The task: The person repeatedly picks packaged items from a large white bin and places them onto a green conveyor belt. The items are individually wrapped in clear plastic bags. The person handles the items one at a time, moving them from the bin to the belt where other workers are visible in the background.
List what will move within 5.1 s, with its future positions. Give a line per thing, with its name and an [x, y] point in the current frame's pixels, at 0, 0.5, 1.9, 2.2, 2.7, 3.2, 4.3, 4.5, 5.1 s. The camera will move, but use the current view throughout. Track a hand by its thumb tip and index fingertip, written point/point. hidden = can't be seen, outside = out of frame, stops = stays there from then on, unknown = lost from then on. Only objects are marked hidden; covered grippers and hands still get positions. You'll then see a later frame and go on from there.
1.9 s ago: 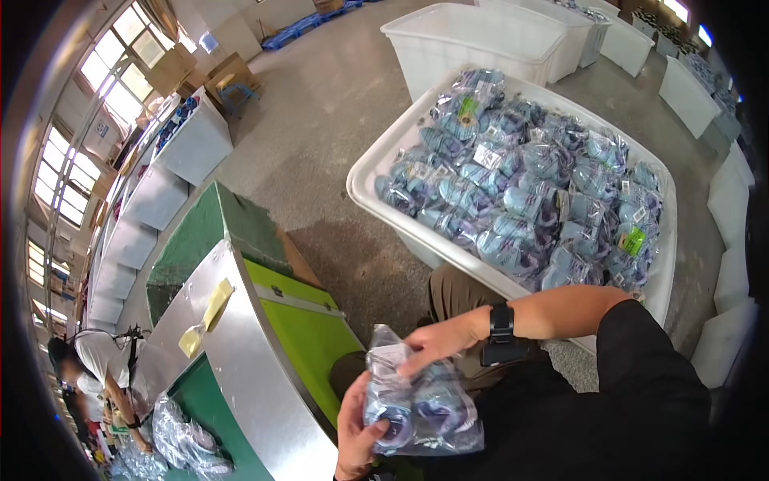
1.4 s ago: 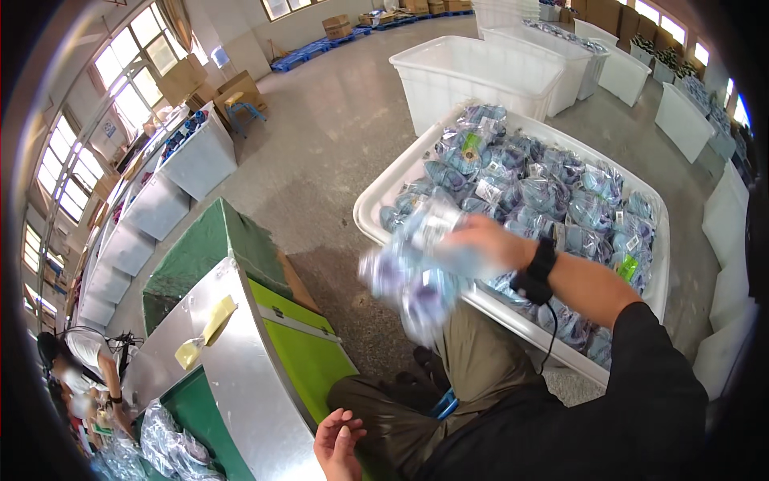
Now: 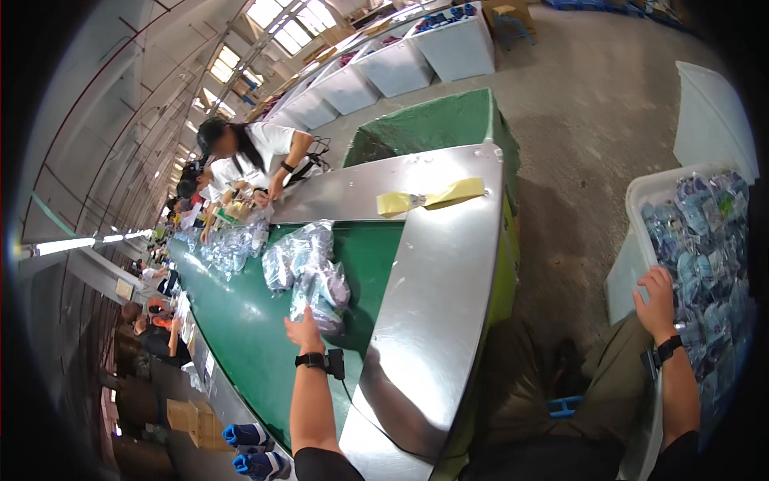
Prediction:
bagged pair of light blue shoes: [321, 296] [354, 290] [557, 405] [566, 408] [618, 347] [667, 220] [670, 211] [666, 216] [666, 216]
left hand: [309, 305]/[291, 317] [357, 320]/[340, 315] [519, 419]/[505, 344] [527, 421]/[528, 350] [516, 380]/[513, 349] [526, 388]/[527, 363] [529, 393]/[534, 372] [525, 392]/[530, 375] [431, 316]/[434, 303]
right hand: [640, 294]/[644, 287] [640, 293]/[645, 289] [592, 360]/[573, 363] [569, 406]/[558, 387] [645, 327]/[638, 324] [666, 271]/[670, 267] [645, 236]/[652, 203] [626, 275]/[631, 246] [628, 297]/[631, 285]

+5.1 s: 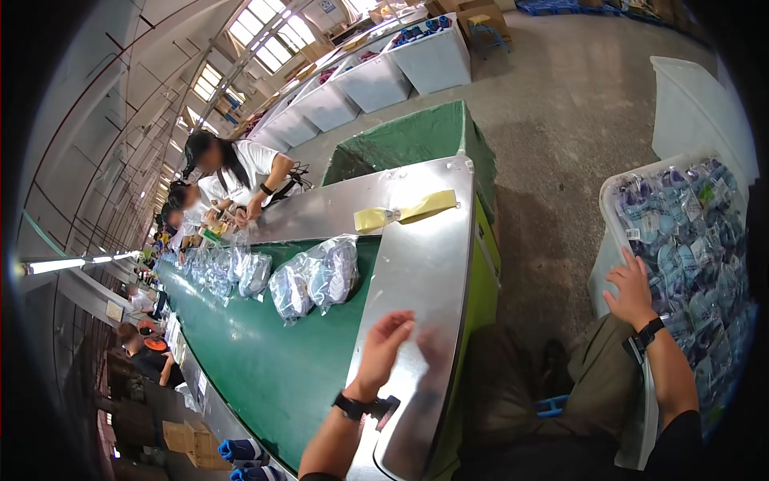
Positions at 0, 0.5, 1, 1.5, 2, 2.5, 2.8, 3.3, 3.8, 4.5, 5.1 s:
bagged pair of light blue shoes: [333, 271] [334, 270] [342, 273] [378, 314] [449, 337] [566, 406] [625, 372] [729, 200] stops
bagged pair of light blue shoes with green tag: [291, 290] [291, 290] [291, 290] [291, 290] [291, 290] [291, 290] [291, 290] [291, 290] [291, 290] [291, 290] [337, 294]
left hand: [410, 326]/[412, 314] [321, 274]/[305, 271] [337, 294]/[337, 298] [338, 328]/[328, 313] [402, 341]/[420, 316] [536, 408]/[540, 346] [523, 393]/[530, 355] [506, 398]/[514, 373] [483, 387]/[489, 365] [307, 305]/[293, 301] [347, 327]/[326, 319]
right hand: [608, 294]/[611, 283] [606, 295]/[611, 283] [606, 294]/[611, 282] [604, 295]/[610, 283] [607, 295]/[609, 284] [559, 390]/[550, 372] [638, 352]/[631, 336] [739, 248]/[736, 255] [615, 300]/[622, 283] [625, 295]/[631, 285] [626, 296]/[631, 286]

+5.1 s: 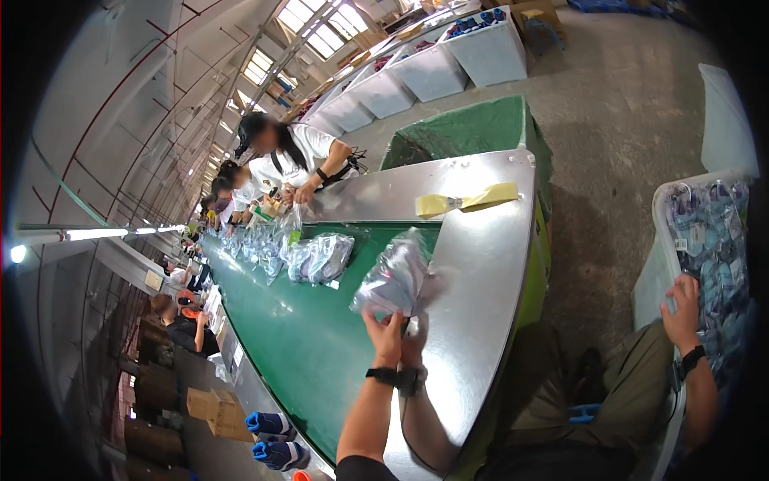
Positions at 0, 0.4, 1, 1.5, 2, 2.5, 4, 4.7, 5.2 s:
bagged pair of light blue shoes with green tag: [394, 277] [432, 300] [537, 318] [596, 336] [598, 349] [619, 410] hidden hidden hidden
left hand: [399, 311]/[378, 301] [386, 316]/[376, 309] [475, 328]/[482, 298] [557, 355]/[549, 316] [555, 352]/[554, 319] [566, 396]/[585, 366] [582, 358]/[589, 345] [587, 352]/[591, 343] [588, 352]/[591, 343]
right hand: [667, 308]/[674, 298] [665, 309]/[672, 297] [661, 309]/[668, 299] [610, 369]/[610, 346] [623, 360]/[610, 354] [606, 405]/[597, 386] [669, 310]/[675, 295] [673, 305]/[678, 293] [674, 304]/[678, 293]

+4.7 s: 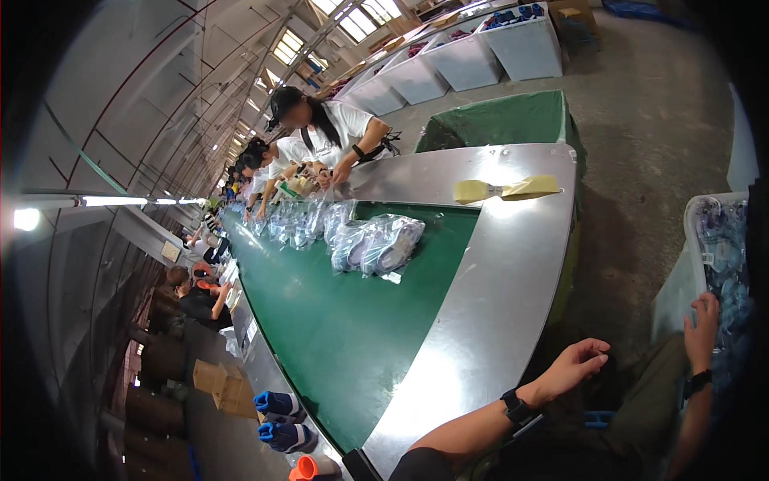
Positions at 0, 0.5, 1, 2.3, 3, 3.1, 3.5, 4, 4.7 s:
bagged pair of light blue shoes: [390, 243] [390, 243] [390, 243] [390, 243] [390, 243] [390, 243] [390, 243] [390, 243] [422, 255]

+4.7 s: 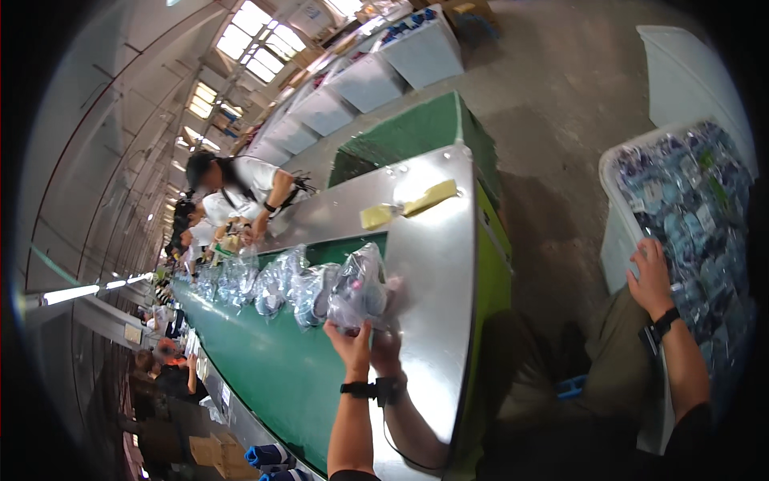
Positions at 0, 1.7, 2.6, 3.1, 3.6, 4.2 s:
bagged pair of light blue shoes: [361, 289] [685, 236] [706, 221] stops
bagged pair of light blue shoes with green tag: [311, 295] [311, 295] [311, 295] hidden hidden [391, 309]
left hand: [365, 322]/[341, 316] [513, 356]/[520, 335] [368, 307]/[360, 298] [323, 307]/[326, 306] [351, 347]/[350, 336] [388, 339]/[385, 317]
right hand: [632, 273]/[637, 263] [712, 252]/[706, 239] [637, 283]/[641, 273] [621, 284]/[627, 282] stops

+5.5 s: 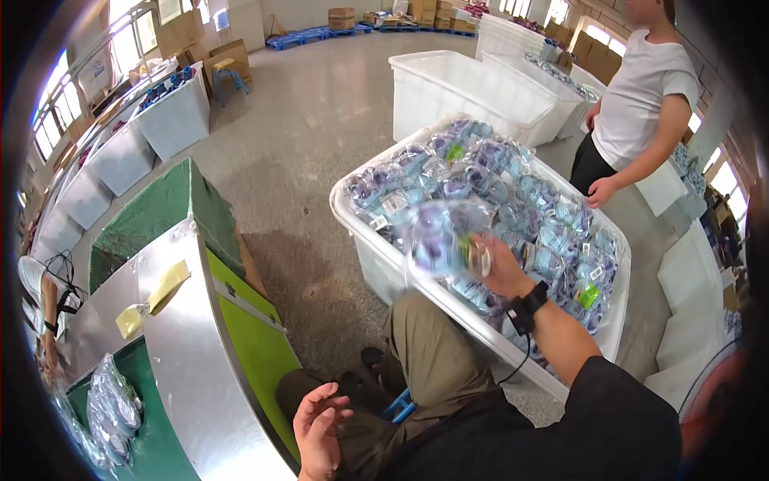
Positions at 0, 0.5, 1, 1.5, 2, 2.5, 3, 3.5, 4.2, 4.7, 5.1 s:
bagged pair of light blue shoes with green tag: [447, 239] [432, 237] stops
left hand: [331, 413]/[328, 387] [334, 409]/[334, 389] [334, 408]/[335, 391] [328, 401]/[331, 388] [326, 403]/[330, 390] [324, 404]/[327, 390] [245, 416]/[250, 394] [149, 427]/[135, 421] [160, 387]/[157, 379] [180, 393]/[176, 382] [192, 403]/[191, 388]
right hand: [472, 242]/[463, 238] [449, 250]/[444, 248] [456, 236]/[470, 212] [411, 256]/[420, 223] [386, 322]/[384, 306] [385, 322]/[384, 307] [389, 322]/[393, 306] [403, 317]/[400, 303] [383, 324]/[388, 312] [383, 326]/[386, 314] [387, 320]/[392, 310]

